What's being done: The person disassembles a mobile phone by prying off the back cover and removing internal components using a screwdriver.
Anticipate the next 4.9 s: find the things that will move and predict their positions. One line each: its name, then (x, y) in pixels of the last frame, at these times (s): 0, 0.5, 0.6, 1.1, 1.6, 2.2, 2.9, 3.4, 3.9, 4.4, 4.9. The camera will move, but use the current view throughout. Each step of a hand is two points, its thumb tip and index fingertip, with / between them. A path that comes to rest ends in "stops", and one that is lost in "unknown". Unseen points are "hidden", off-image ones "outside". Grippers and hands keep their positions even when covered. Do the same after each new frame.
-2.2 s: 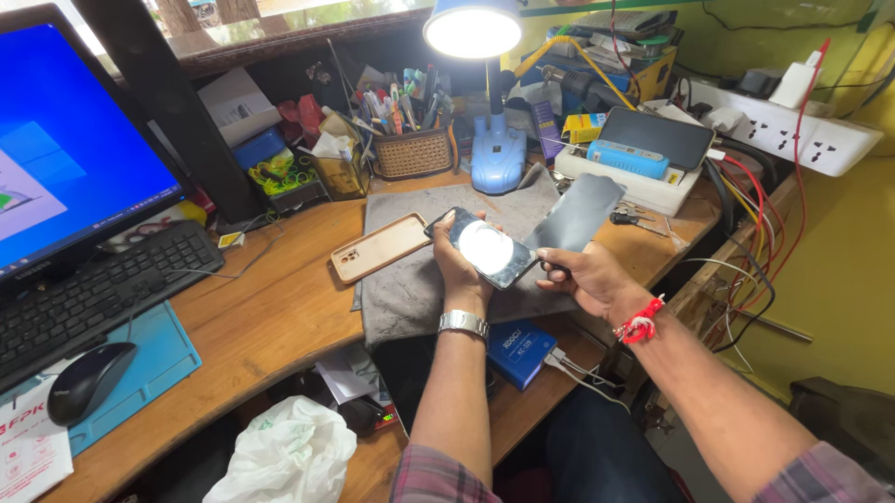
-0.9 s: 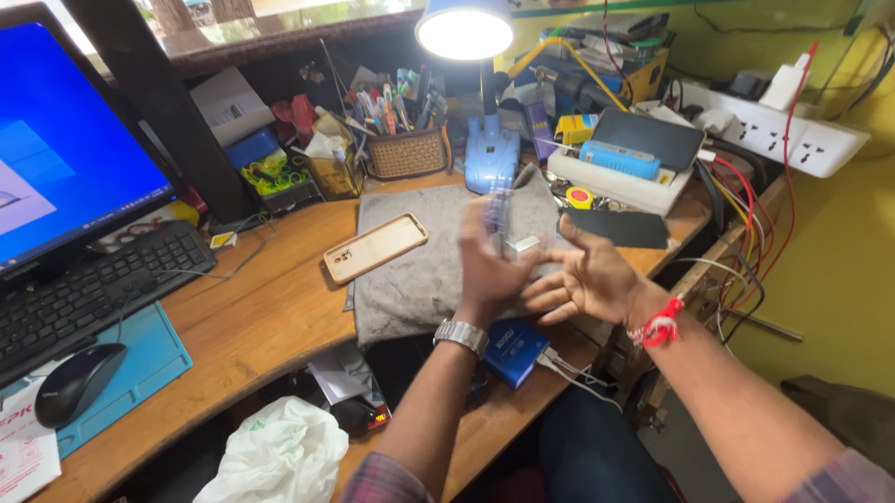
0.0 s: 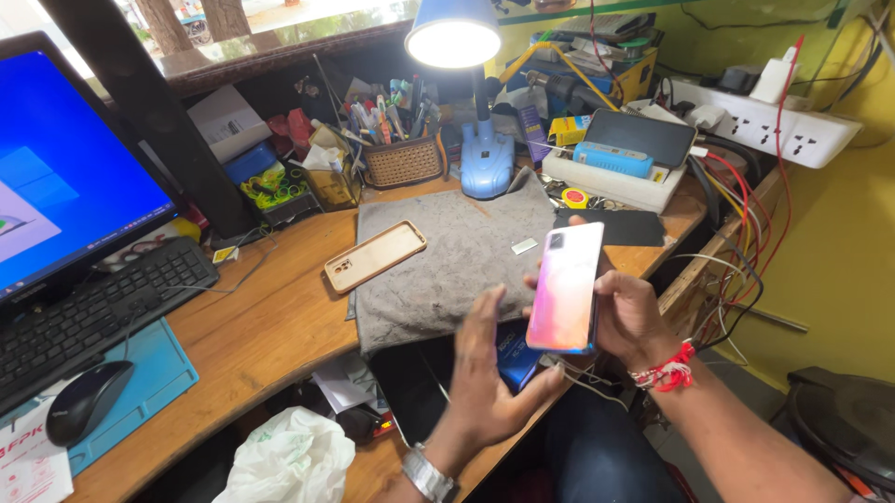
smartphone body: (566, 291) (574, 290) (575, 290) (593, 285) (598, 284) (606, 290) (614, 285) (598, 296) (581, 303) (563, 294) (526, 217)
iridescent purple phone back cover: (565, 288) (574, 278) (575, 278) (598, 268) (599, 268) (607, 276) (611, 267) (594, 281) (573, 282) (557, 273) (524, 206)
left hand: (559, 373)/(498, 287) (554, 310)/(522, 296) (544, 301)/(523, 297) (539, 321)/(517, 314) (549, 315)/(542, 310) (541, 317)/(528, 329) (538, 313)/(535, 306) (534, 326)/(538, 314) (535, 326)/(535, 318) (529, 319)/(530, 324) (478, 237)/(473, 230)
right hand: (597, 284)/(567, 218) (594, 289)/(619, 241) (595, 288)/(620, 243) (609, 281)/(652, 234) (591, 289)/(661, 226) (586, 301)/(693, 242) (601, 290)/(687, 221) (615, 292)/(643, 237) (606, 285)/(600, 241) (585, 271)/(564, 239) (539, 204)/(515, 201)

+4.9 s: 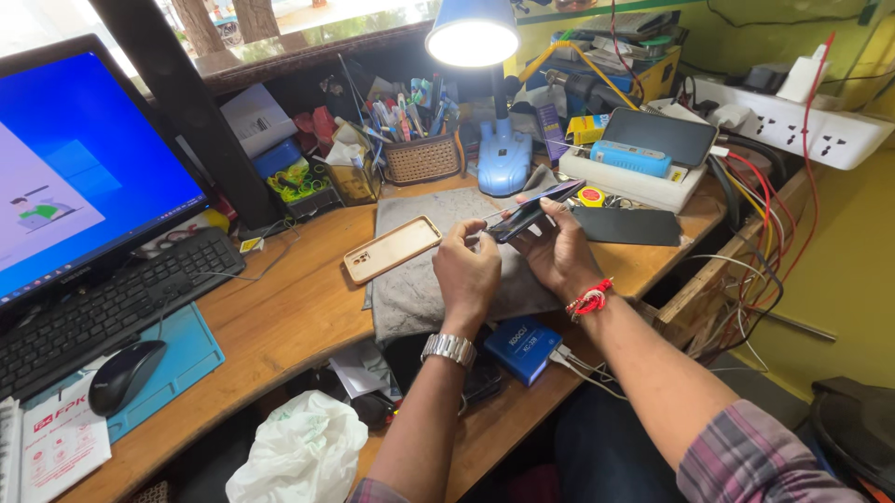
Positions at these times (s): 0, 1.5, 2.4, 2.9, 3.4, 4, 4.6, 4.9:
smartphone body: (534, 214) (526, 219) (531, 214) (518, 217) (523, 229) (521, 231) (513, 231) (511, 230)
iridescent purple phone back cover: (533, 203) (527, 195) (523, 205) (508, 211) (503, 225) (497, 228) (483, 231) (475, 231)
left hand: (486, 233)/(482, 226) (486, 236)/(485, 236) (528, 247)/(521, 244) (535, 211)/(457, 176) (524, 187)/(473, 172) (512, 189)/(468, 176) (499, 187)/(467, 177) (496, 190)/(468, 187)
right hand: (548, 201)/(525, 199) (536, 209)/(509, 208) (547, 216)/(506, 202) (532, 217)/(503, 217) (525, 238)/(497, 211) (522, 245)/(492, 218) (518, 247)/(492, 224) (519, 247)/(489, 234)

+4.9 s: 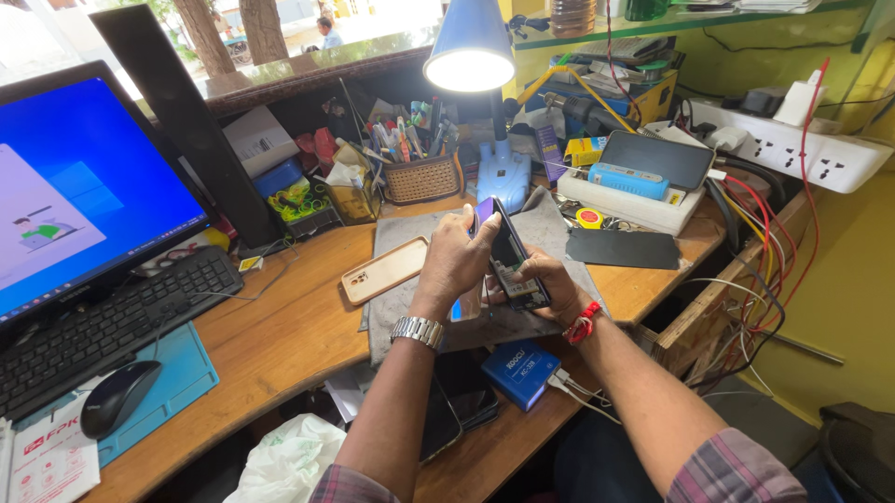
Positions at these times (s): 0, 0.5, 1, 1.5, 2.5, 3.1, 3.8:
smartphone body: (512, 256) (512, 255) (510, 249) (562, 270) (603, 325) (605, 329) (574, 315)
iridescent purple phone back cover: (474, 260) (455, 260) (420, 247) (426, 289) (434, 364) (315, 342) (269, 355)
thin black adhesive strip: hidden hidden (426, 294) (396, 342) hidden hidden (295, 398)
left hand: (496, 217)/(469, 213) (485, 212)/(474, 235) (452, 210)/(464, 223) (461, 253)/(482, 266) (474, 343)/(481, 300) (357, 314)/(308, 261) (422, 315)/(417, 311)
right hand: (519, 273)/(490, 259) (521, 272)/(490, 254) (523, 254)/(493, 249) (582, 266)/(553, 285) (661, 349)/(594, 347) (651, 300)/(573, 309) (621, 277)/(545, 286)

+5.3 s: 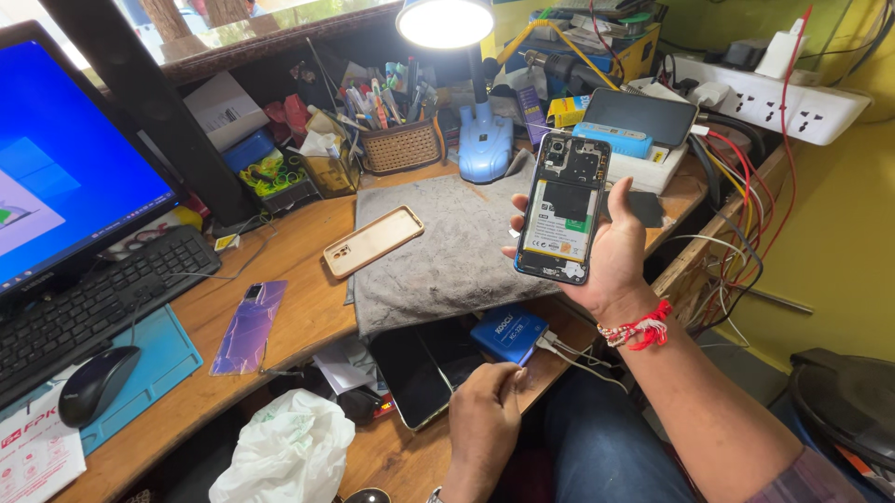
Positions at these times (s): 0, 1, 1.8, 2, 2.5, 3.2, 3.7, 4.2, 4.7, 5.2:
smartphone body: (562, 208) (549, 216) (501, 236) (508, 240) (490, 256) stops
iridescent purple phone back cover: (249, 327) (249, 327) (249, 327) (249, 327) (249, 327) (235, 338) (292, 303) (336, 281) (287, 276) (253, 329)
thin black adhesive strip: (275, 372) (275, 372) (275, 372) (275, 372) (275, 372) (246, 380) (268, 277) (322, 244) (403, 229) (416, 242)
left hand: (516, 375)/(517, 371) (443, 329)/(434, 338) (411, 287)/(392, 275) (413, 294)/(402, 280) (406, 307)/(402, 309) (221, 372)/(207, 336) (283, 318)/(248, 280) (296, 262)/(301, 256) (247, 251)/(239, 245) (279, 330)/(276, 312)
right hand: (634, 177)/(544, 173) (619, 181)/(528, 184) (530, 186)/(490, 202) (515, 184)/(491, 218) (417, 323)/(395, 295) (261, 394)/(255, 378) (259, 249)/(261, 255) (329, 209)/(330, 224) (419, 229)/(419, 229) (427, 226)/(419, 224)

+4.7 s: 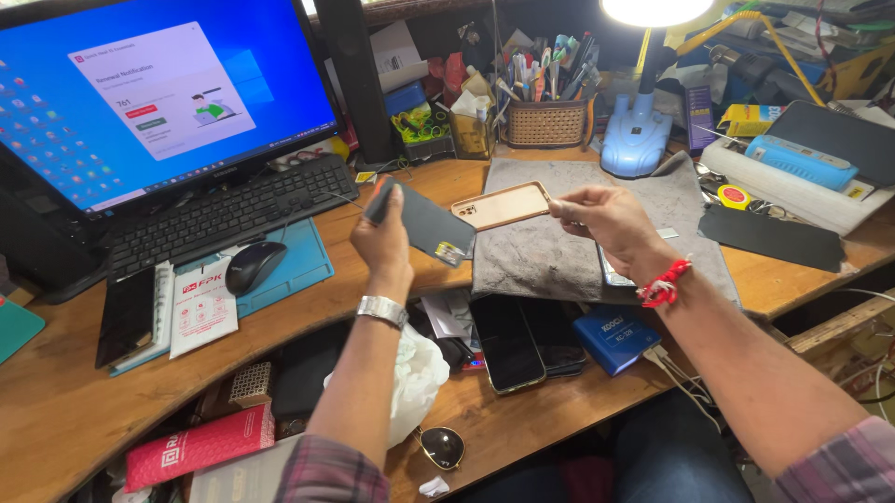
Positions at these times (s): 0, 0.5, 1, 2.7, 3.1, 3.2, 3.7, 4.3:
smartphone body: (617, 263) (617, 263) (617, 263) (617, 263) (617, 263) (617, 263) (629, 235) (634, 252)
iridescent purple phone back cover: (421, 221) (381, 261) (390, 263) stops
blue electric screwdriver: (800, 162) (800, 162) (800, 162) (796, 215) (754, 262) (755, 263) (774, 304) (716, 365)
thin black adhesive strip: (545, 201) (553, 218) (512, 255) hidden hidden hidden hidden hidden
left hand: (395, 190)/(388, 183) (402, 267)/(403, 251) (513, 270)/(508, 238) unknown
right hand: (558, 206)/(556, 206) (566, 205)/(557, 202) (533, 245)/(521, 249) (770, 203)/(758, 205) (722, 228)/(707, 261) (722, 227)/(706, 260) (765, 258)/(721, 278) (713, 327)/(667, 335)

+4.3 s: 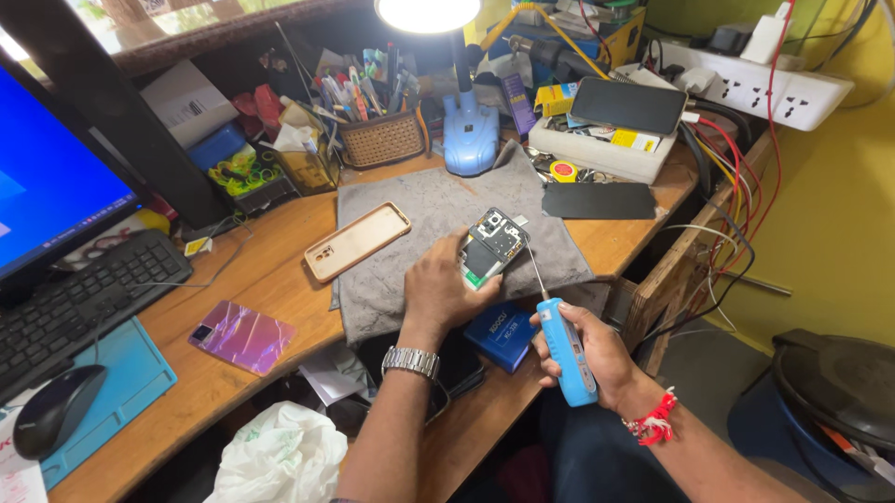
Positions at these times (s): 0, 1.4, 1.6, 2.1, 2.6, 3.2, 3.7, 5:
blue electric screwdriver: (566, 352) (561, 333) (561, 331) (555, 329) (551, 326) (608, 313) (603, 312) (616, 301)
left hand: (498, 281)/(466, 231) (495, 281)/(464, 233) (496, 281)/(464, 234) (495, 282)/(465, 234) (496, 282)/(468, 234) (496, 302)/(474, 242) (492, 298)/(473, 243) (466, 306)/(490, 238)
right hand: (566, 304)/(534, 322) (556, 287)/(533, 310) (554, 286)/(532, 309) (547, 282)/(527, 306) (545, 280)/(524, 304) (574, 280)/(592, 305) (565, 279)/(588, 302) (595, 300)/(616, 286)

